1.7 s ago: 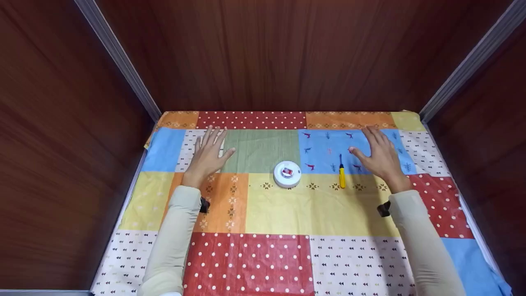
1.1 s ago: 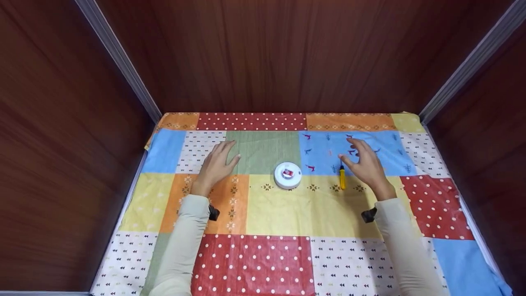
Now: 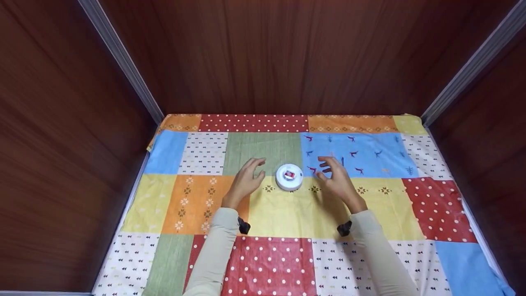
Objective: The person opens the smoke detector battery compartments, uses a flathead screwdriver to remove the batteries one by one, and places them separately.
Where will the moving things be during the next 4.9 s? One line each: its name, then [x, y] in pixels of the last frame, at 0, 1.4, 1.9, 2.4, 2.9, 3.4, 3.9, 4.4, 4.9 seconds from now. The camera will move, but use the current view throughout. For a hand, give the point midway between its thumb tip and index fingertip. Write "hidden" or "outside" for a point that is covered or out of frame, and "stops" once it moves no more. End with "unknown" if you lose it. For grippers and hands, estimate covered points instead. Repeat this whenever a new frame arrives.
left hand: [270, 162] [287, 176] [288, 176] [288, 177] [287, 174] [288, 170] [288, 165] [290, 168] [290, 169]
right hand: [321, 163] [305, 175] [303, 176] [303, 176] [303, 173] [304, 171] [303, 166] stops

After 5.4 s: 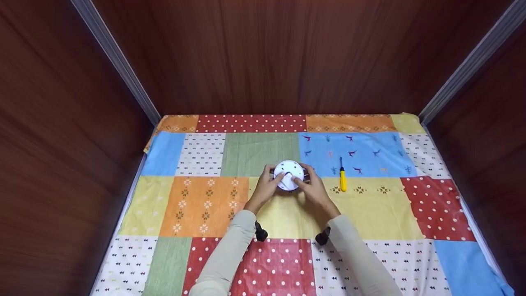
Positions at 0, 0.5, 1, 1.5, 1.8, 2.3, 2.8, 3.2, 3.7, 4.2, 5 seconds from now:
right hand: [299, 168] [300, 169] [300, 168] [298, 174] [298, 174] [298, 174] [298, 173] [297, 173] [298, 173] [296, 173] [292, 177]

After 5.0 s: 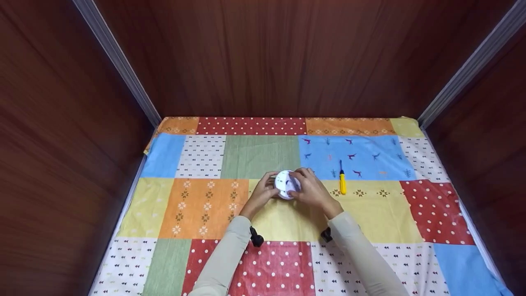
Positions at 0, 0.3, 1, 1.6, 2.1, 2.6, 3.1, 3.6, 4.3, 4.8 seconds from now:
white plastic battery cover: [285, 182] [285, 183] [286, 182] [287, 182] [295, 176] [303, 172] [310, 169] [318, 165] [331, 162] [342, 161]
right hand: [292, 180] [292, 182] [292, 181] [297, 174] [303, 168] [311, 166] [318, 163] [327, 159] [342, 156] [351, 156]

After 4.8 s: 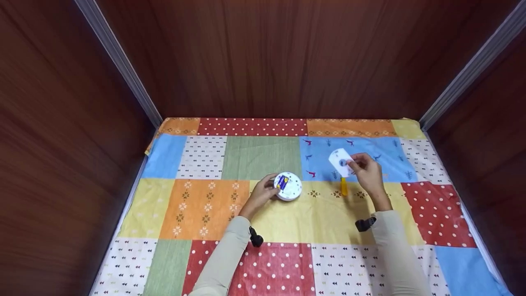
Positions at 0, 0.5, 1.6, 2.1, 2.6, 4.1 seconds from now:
white plastic battery cover: [343, 163] [352, 164] [373, 170] [377, 177] [379, 181] [379, 186]
right hand: [352, 157] [363, 158] [385, 165] [389, 173] [391, 177] [392, 181]

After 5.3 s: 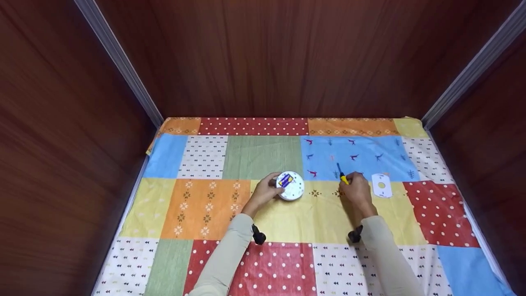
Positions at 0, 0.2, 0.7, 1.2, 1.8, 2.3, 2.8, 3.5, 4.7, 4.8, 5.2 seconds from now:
yellow-handled screwdriver: [344, 178] [342, 177] [335, 174] [328, 174] [318, 181] [314, 181] [312, 180] [311, 180] [316, 178] stops
right hand: [347, 177] [346, 176] [338, 172] [331, 173] [321, 181] [316, 180] [316, 180] [315, 180] [319, 180] stops

